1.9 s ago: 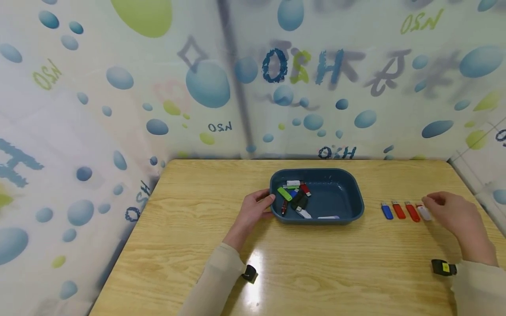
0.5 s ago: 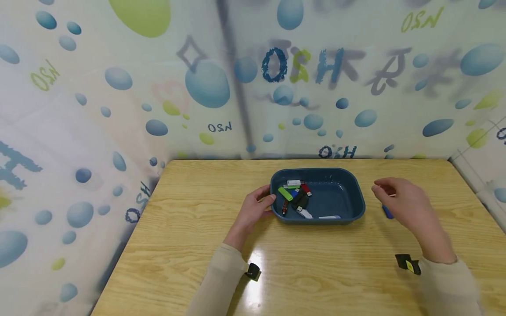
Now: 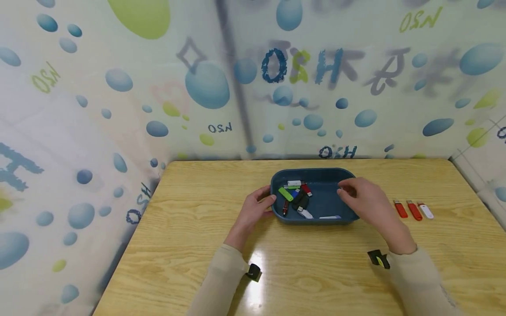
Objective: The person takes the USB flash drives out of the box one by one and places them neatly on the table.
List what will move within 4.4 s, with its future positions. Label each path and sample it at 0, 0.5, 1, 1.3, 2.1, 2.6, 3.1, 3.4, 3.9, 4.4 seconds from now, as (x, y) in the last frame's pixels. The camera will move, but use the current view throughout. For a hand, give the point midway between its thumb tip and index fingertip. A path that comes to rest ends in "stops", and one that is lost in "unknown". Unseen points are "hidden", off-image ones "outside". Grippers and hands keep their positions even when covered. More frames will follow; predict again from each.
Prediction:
black USB flash drive: (304, 203) (304, 203) (304, 203) (305, 203) (305, 204) (308, 201) (321, 191) (331, 189) (358, 186) (380, 183)
right hand: (334, 191) (308, 198) (299, 204) (298, 205) (298, 207) (301, 203) (315, 196) (324, 193) (348, 189) (372, 186)

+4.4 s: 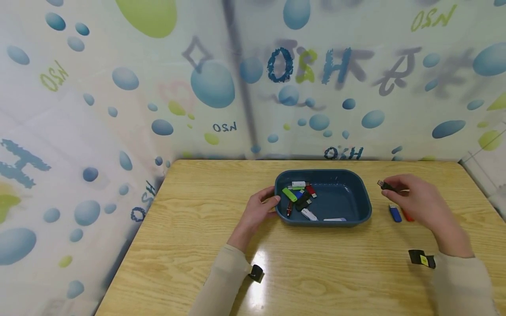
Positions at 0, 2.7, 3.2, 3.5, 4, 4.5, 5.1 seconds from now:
black USB flash drive: (387, 186) hidden hidden (448, 216) stops

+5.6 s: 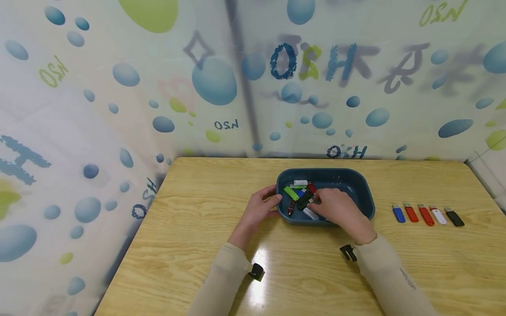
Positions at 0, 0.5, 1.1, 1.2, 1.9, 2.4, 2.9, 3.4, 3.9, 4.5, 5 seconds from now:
white and purple USB flash drive: (311, 213) (308, 212) (310, 210) (311, 206) (330, 189) (360, 194) (387, 200) (406, 220) (410, 234) stops
right hand: (307, 207) (305, 215) (306, 212) (307, 209) (325, 192) (354, 195) (379, 196) (400, 214) (403, 229) (405, 234) (406, 223)

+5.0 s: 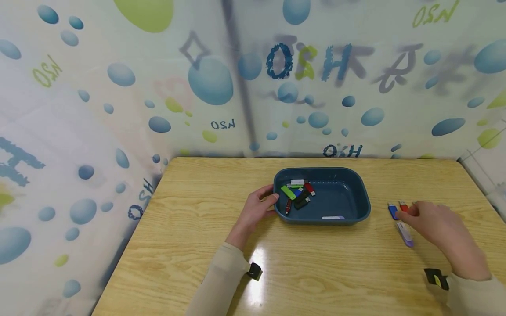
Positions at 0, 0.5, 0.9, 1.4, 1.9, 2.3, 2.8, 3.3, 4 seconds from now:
white and purple USB flash drive: (333, 218) (333, 218) (333, 218) (333, 218) (324, 216) (323, 205) (327, 205) (338, 188) (393, 191)
right hand: (401, 221) (357, 197) (325, 198) (316, 211) (319, 216) (318, 208) (323, 209) (335, 193) (390, 196)

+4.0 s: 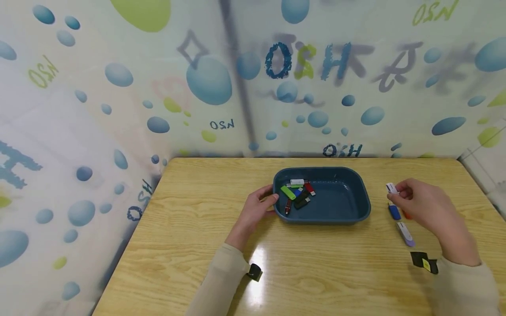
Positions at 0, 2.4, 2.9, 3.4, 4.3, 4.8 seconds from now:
white and purple USB flash drive: (394, 190) hidden (421, 235) stops

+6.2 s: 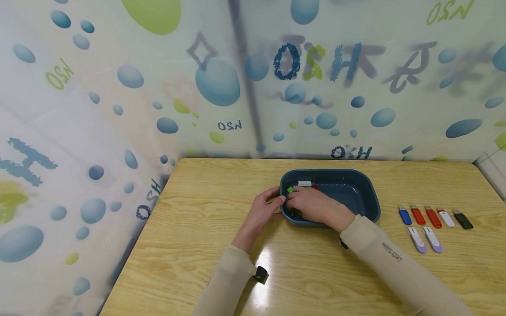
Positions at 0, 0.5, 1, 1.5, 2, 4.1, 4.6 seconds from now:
dark red and black USB flash drive: (294, 211) (298, 208) (314, 202) (349, 200) (390, 201) hidden hidden
right hand: (286, 211) (291, 211) (309, 205) (340, 205) (383, 206) unknown

